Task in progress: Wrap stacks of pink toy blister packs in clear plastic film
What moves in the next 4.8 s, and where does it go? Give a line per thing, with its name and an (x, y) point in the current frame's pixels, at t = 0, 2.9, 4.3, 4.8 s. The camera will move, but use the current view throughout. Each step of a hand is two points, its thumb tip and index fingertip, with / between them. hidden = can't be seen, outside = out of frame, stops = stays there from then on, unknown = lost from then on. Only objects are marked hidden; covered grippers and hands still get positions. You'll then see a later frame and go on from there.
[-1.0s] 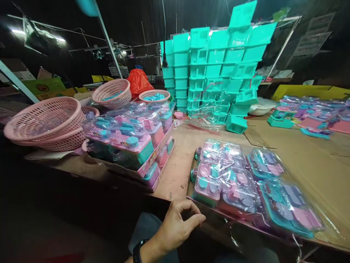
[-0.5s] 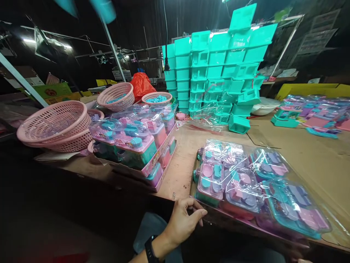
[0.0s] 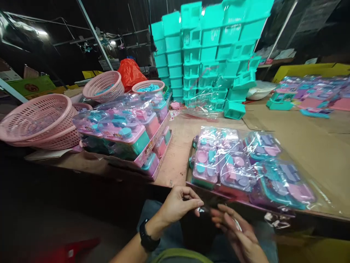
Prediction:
thin red adhesive backing strip: hidden (231, 202) outside hidden
left hand: (209, 203)/(202, 206) (204, 194)/(196, 198) (205, 211)/(198, 212) (205, 206)/(197, 208)
right hand: (227, 215)/(219, 205) (320, 251)/(297, 238) (217, 222)/(212, 234) (202, 232)/(202, 226)

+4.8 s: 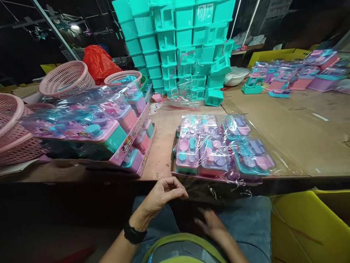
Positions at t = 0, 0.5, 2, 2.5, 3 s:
left hand: (187, 191)/(181, 195) (188, 188)/(183, 193) (183, 179)/(185, 182) (181, 177)/(183, 182) (180, 176)/(182, 183)

